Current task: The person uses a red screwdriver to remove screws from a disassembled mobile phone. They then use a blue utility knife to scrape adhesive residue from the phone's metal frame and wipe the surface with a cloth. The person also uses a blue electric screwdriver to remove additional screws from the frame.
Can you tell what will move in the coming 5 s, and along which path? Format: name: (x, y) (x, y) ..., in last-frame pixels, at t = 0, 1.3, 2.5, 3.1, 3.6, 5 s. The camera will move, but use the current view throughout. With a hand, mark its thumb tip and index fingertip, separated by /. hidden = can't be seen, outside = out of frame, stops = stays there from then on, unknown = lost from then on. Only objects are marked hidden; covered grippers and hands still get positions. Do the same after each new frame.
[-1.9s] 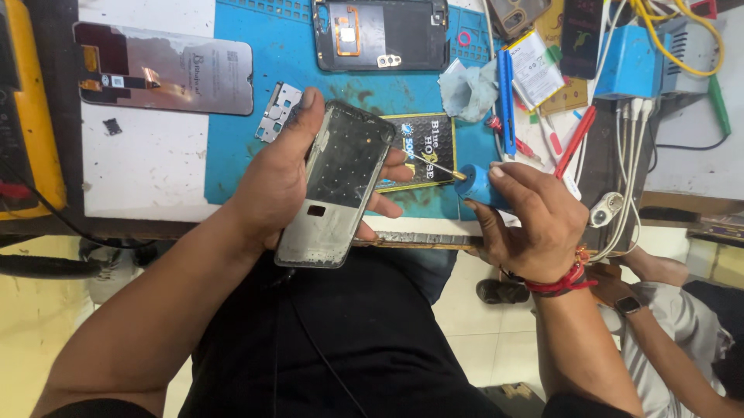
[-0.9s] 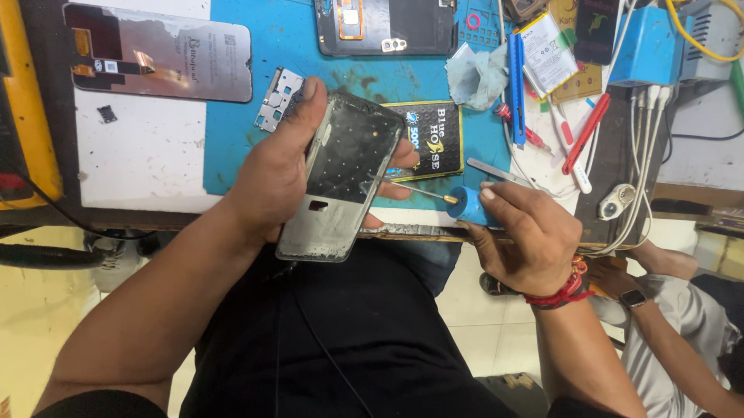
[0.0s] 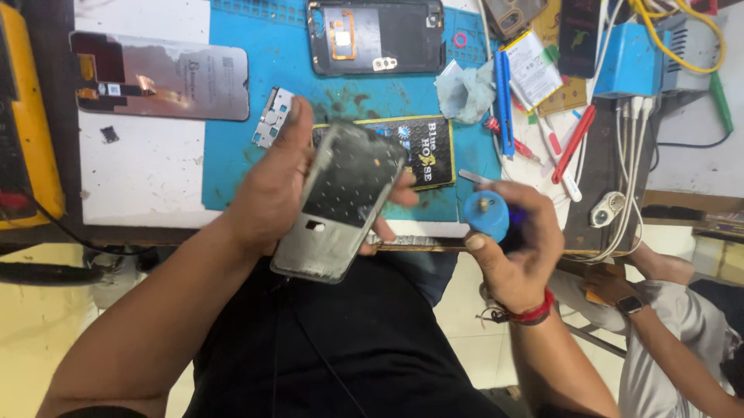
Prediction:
metal phone frame: (339, 202) (244, 100) (235, 105) (236, 106) (237, 106) (250, 112)
blue electric screwdriver: (491, 218) (400, 244) (385, 256) (383, 259) (380, 258) (363, 247)
left hand: (296, 107)/(396, 164) (131, 102)/(291, 43) (112, 128)/(287, 65) (107, 136)/(290, 80) (105, 149)/(291, 85) (157, 134)/(312, 92)
right hand: (458, 234)/(498, 188) (383, 254)/(409, 223) (368, 268)/(392, 235) (366, 273)/(388, 235) (364, 274)/(384, 236) (349, 269)/(365, 229)

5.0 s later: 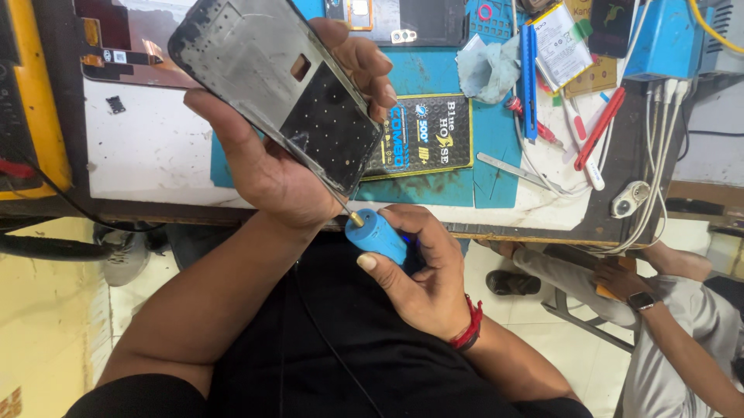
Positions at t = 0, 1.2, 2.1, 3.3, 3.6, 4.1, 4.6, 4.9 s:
metal phone frame: (277, 91) (302, 85) (327, 104) (406, 144) (395, 142) (389, 142) stops
blue electric screwdriver: (380, 238) (380, 234) (575, 176) (618, 165) stops
blue utility knife: (529, 82) (529, 82) (529, 82) (439, 157) (409, 131) (437, 148) (413, 141) (411, 146)
left hand: (181, 110)/(340, 73) (236, 113)/(336, 52) (230, 70)/(370, 74) (383, 202)/(344, 70) (377, 194)/(337, 66) (373, 190)/(329, 61) (373, 189)/(319, 54) (374, 191)/(317, 55)
right hand: (364, 260)/(383, 220) (364, 257)/(381, 214) (546, 175)/(593, 156) (444, 168)/(435, 155) (421, 148)/(436, 124) (400, 128)/(395, 119) (376, 125)/(378, 112) (370, 134)/(369, 125)

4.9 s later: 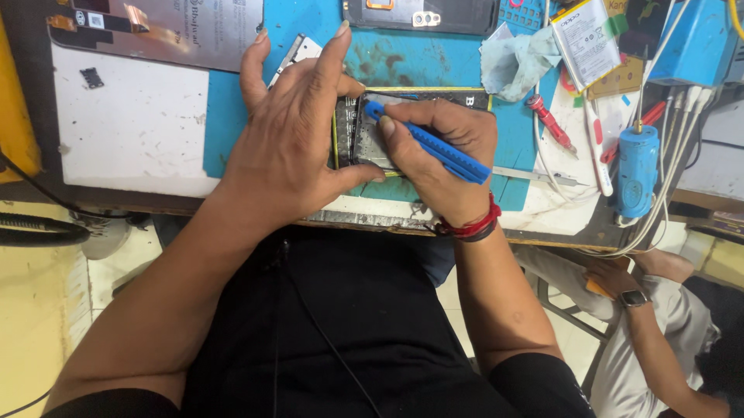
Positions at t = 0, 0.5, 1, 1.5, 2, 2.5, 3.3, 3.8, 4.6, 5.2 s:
metal phone frame: (401, 135) (403, 136) (416, 134) (410, 136) (411, 133) (412, 132) (412, 138) (410, 138) (405, 138) (404, 136)
blue utility knife: (430, 142) (428, 139) (433, 160) (431, 149) (430, 166) (431, 160) (430, 175) (431, 172) (432, 136) (429, 136)
left hand: (383, 186)/(337, 31) (386, 186)/(334, 32) (384, 186)/(338, 29) (383, 187)/(342, 34) (384, 184)/(340, 38) (386, 179)/(344, 45) (383, 179)/(352, 48) (381, 184)/(350, 44) (385, 185)/(343, 43) (381, 180)/(359, 53)
right hand: (386, 124)/(385, 114) (393, 120)/(396, 105) (383, 146)/(384, 136) (391, 131)/(393, 121) (385, 154)/(385, 147) (386, 149)/(387, 139) (382, 180)/(383, 168) (385, 180)/(386, 170) (393, 117)/(396, 100) (390, 113)/(395, 97)

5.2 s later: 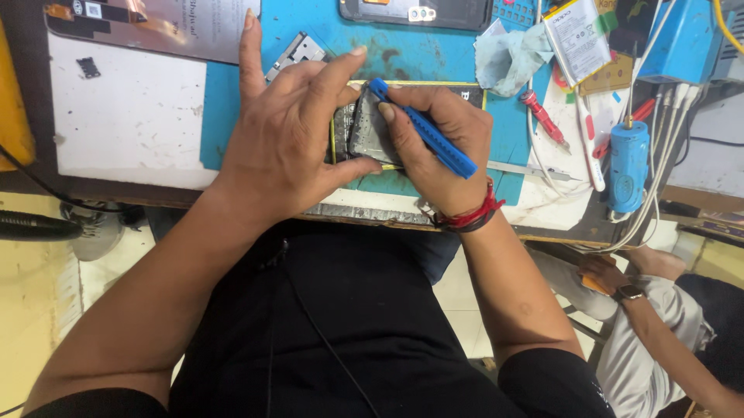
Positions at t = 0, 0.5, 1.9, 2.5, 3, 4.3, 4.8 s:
metal phone frame: (401, 130) (405, 127) (429, 142) (429, 142) (438, 138) (411, 124) (402, 126)
blue utility knife: (425, 130) (420, 142) (449, 249) (520, 231) (539, 216) (477, 252) (462, 194)
left hand: (379, 174)/(358, 48) (379, 177)/(356, 52) (390, 217)/(384, 213) (416, 191)/(417, 110) (413, 181)/(437, 149) (420, 229)/(406, 218) (395, 165)/(364, 109)
right hand: (387, 107)/(392, 91) (383, 126)/(387, 112) (428, 248)/(416, 223) (507, 208)/(513, 200) (538, 195)/(535, 181) (459, 260)/(454, 238) (435, 190)/(461, 170)

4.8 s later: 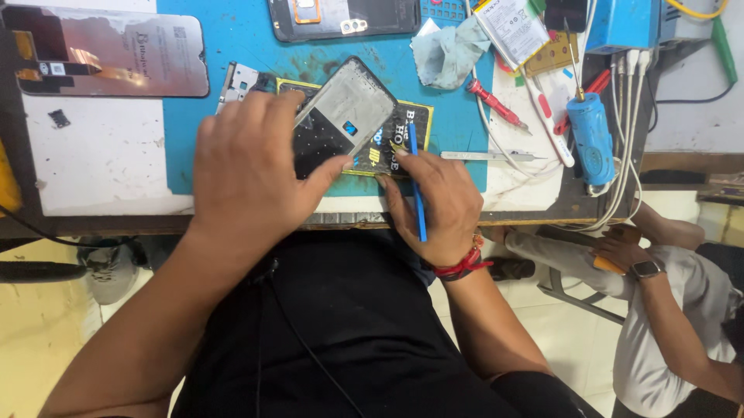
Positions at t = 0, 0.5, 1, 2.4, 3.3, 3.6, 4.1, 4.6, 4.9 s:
metal phone frame: (335, 122) (324, 104) (331, 90) (326, 96) (324, 98) (330, 94) stops
blue utility knife: (416, 181) (429, 147) (419, 104) (399, 162) (386, 223) (427, 120) (421, 107) (419, 111) (414, 104)
black and yellow Blue Horse box: (355, 129) (346, 100) (337, 94) stops
left hand: (342, 161)/(297, 112) (318, 116)/(296, 74) (322, 119)/(303, 50) (319, 120)/(303, 56) (323, 118)/(303, 53) stops
right hand: (392, 181)/(408, 156) (416, 133)/(414, 101) (397, 91)/(396, 79) (376, 151)/(372, 139) (361, 210)/(356, 202) (408, 108)/(409, 96) (400, 90)/(400, 83) (395, 96)/(392, 92) (394, 89)/(394, 80)

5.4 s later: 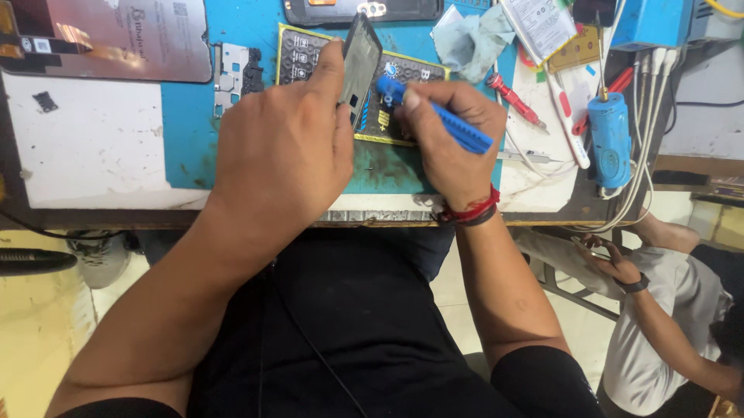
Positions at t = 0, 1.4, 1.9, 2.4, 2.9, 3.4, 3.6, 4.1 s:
metal phone frame: (357, 86) (352, 82) (353, 83) (354, 87) (351, 85) (345, 106) (345, 92) (349, 85)
blue utility knife: (435, 115) (413, 157) (405, 182) (399, 204) (388, 219) (467, 198) (460, 158) (437, 113)
left hand: (344, 114)/(333, 39) (343, 108)/(329, 35) (342, 111)/(329, 38) (343, 111)/(329, 41) (341, 110)/(323, 39) (340, 119)/(330, 62) (336, 111)/(336, 44) (333, 105)/(335, 47)
right hand: (410, 96)/(408, 89) (395, 145)/(393, 139) (384, 169)/(383, 160) (378, 194)/(377, 184) (369, 210)/(365, 206) (444, 173)/(442, 156) (432, 128)/(438, 116) (400, 96)/(403, 80)

